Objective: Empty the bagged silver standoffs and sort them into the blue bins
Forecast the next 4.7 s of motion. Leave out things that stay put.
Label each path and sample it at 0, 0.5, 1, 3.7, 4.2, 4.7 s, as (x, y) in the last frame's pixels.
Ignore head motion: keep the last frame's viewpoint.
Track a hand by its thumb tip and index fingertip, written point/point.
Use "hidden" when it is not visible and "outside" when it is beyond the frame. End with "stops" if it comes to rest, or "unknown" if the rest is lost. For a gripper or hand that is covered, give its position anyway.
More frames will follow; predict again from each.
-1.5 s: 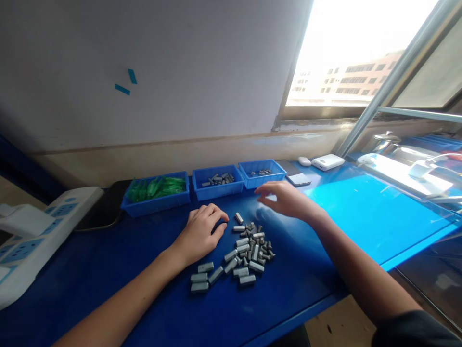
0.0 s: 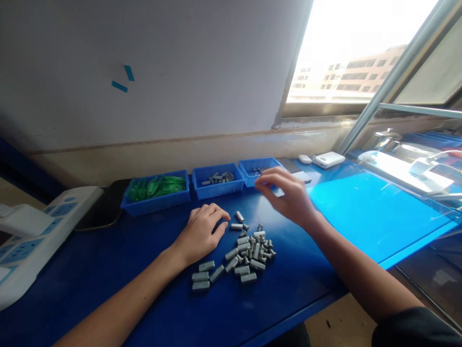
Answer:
left hand: (226, 222)/(230, 221) (227, 222)/(229, 222) (229, 229)/(235, 230) (232, 240)/(237, 218) (232, 241)/(237, 219) (228, 230)/(232, 221)
right hand: (259, 186)/(255, 187) (249, 226)/(245, 226) (270, 166)/(267, 158) unknown

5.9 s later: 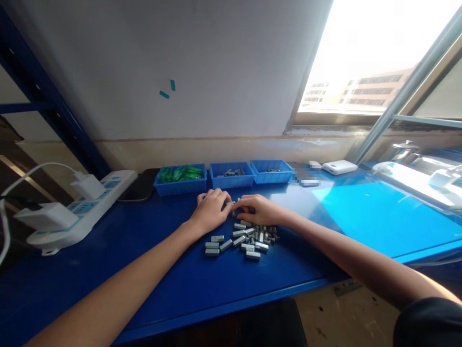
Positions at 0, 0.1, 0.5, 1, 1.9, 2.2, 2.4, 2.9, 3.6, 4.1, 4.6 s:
small silver screw: (234, 213) (232, 213) (271, 157) hidden hidden hidden hidden hidden hidden hidden hidden
silver hex standoff: (245, 207) (245, 207) (245, 207) (245, 207) (227, 194) (249, 142) hidden hidden hidden hidden hidden
silver hex standoff: hidden hidden (246, 223) (246, 223) (246, 223) (246, 223) (244, 214) (231, 208) (219, 192) (232, 157) hidden
left hand: (231, 204)/(230, 205) (229, 203)/(228, 204) (232, 202)/(230, 204) (230, 194)/(232, 205) (226, 190)/(225, 188) (244, 224)/(246, 213) (239, 214)/(240, 215) (227, 207)/(229, 205) (219, 188)/(218, 199) (227, 204)/(228, 210) (255, 275)/(264, 234)
right hand: (239, 217)/(231, 211) (237, 218)/(229, 214) (272, 164)/(268, 159) (233, 201)/(235, 199) (232, 195)/(230, 193) (252, 151)/(251, 143) (239, 183)/(239, 177) (245, 217)/(239, 212) (219, 188)/(220, 178) (230, 159)/(228, 155) (253, 250)/(245, 206)

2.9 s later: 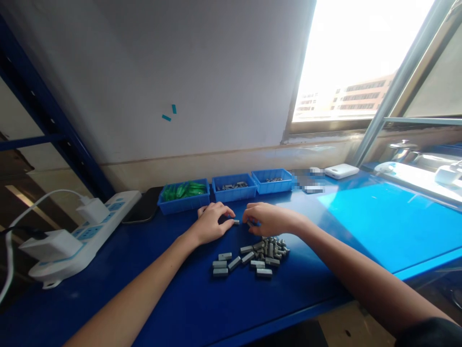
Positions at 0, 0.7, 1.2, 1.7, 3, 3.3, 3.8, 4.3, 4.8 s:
silver hex standoff: (236, 222) (223, 205) (234, 170) hidden hidden hidden hidden hidden hidden
silver hex standoff: hidden hidden hidden hidden (209, 227) (217, 216) (239, 185) hidden hidden
silver hex standoff: hidden hidden hidden hidden (207, 239) (207, 239) (207, 239) (204, 231) (215, 218)
left hand: (233, 220)/(234, 219) (223, 201)/(223, 213) (232, 218)/(233, 224) (268, 294)/(273, 247) (210, 227)/(209, 227) (218, 214)/(217, 217) (202, 228)/(200, 228) (205, 231)/(203, 230) (212, 218)/(212, 224)
right hand: (252, 230)/(245, 225) (223, 201)/(223, 192) (232, 173)/(230, 169) (263, 266)/(251, 218) (232, 239)/(224, 219) (223, 225)/(220, 215) (236, 187)/(238, 178) (219, 227)/(218, 219) (217, 225)/(217, 219)

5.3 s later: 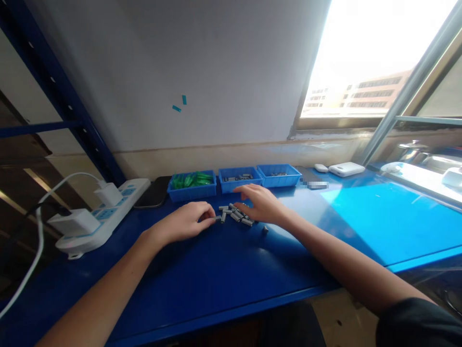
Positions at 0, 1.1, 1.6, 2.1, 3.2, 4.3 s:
silver hex standoff: hidden hidden (222, 209) (229, 185) hidden hidden
left hand: (217, 220)/(214, 223) (225, 204)/(224, 206) (221, 211)/(219, 212) (219, 199)/(221, 200) (228, 219)/(226, 219) (225, 214)/(224, 213)
right hand: (234, 203)/(233, 191) (225, 208)/(226, 204) (231, 205)/(231, 195) (231, 189)/(231, 184) (236, 207)/(236, 198) (229, 214)/(229, 205)

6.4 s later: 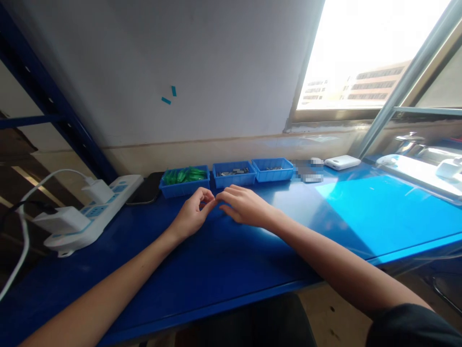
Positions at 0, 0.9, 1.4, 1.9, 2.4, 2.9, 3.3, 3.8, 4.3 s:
silver hex standoff: hidden (214, 199) (242, 159) hidden hidden hidden hidden hidden hidden
small silver screw: hidden hidden hidden hidden (226, 190) (290, 130) (251, 157) hidden hidden
left hand: (217, 200)/(213, 199) (216, 198)/(212, 195) (226, 205)/(235, 194) (226, 206)/(227, 206) (225, 204)/(228, 200) stops
right hand: (221, 208)/(217, 205) (218, 208)/(217, 203) (243, 162)/(244, 157) (228, 209)/(231, 206) (229, 187)/(230, 190) (292, 135)/(289, 132) (251, 160)/(250, 159) (246, 160)/(246, 160) (238, 168)/(240, 168)

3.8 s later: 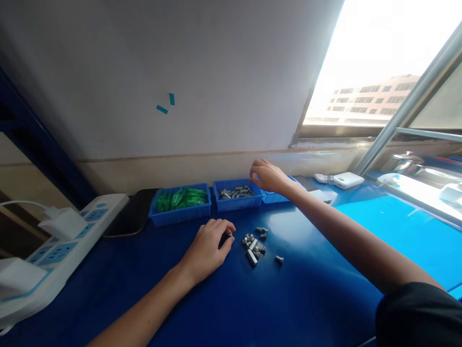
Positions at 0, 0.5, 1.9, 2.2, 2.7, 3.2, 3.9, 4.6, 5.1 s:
left hand: (233, 237)/(236, 234) (232, 236)/(237, 234) (245, 244)/(249, 236) (247, 247)/(251, 243) (247, 249)/(251, 246) (240, 242)/(243, 245) (239, 238)/(242, 235) (246, 239)/(246, 236) (245, 243)/(248, 243)
right hand: (254, 179)/(253, 179) (244, 187)/(246, 187) (256, 204)/(255, 202) (260, 209)/(261, 215) (258, 208)/(260, 213) (251, 226)/(248, 219) (255, 275)/(250, 258) (257, 198)/(259, 196) (253, 252)/(252, 251)

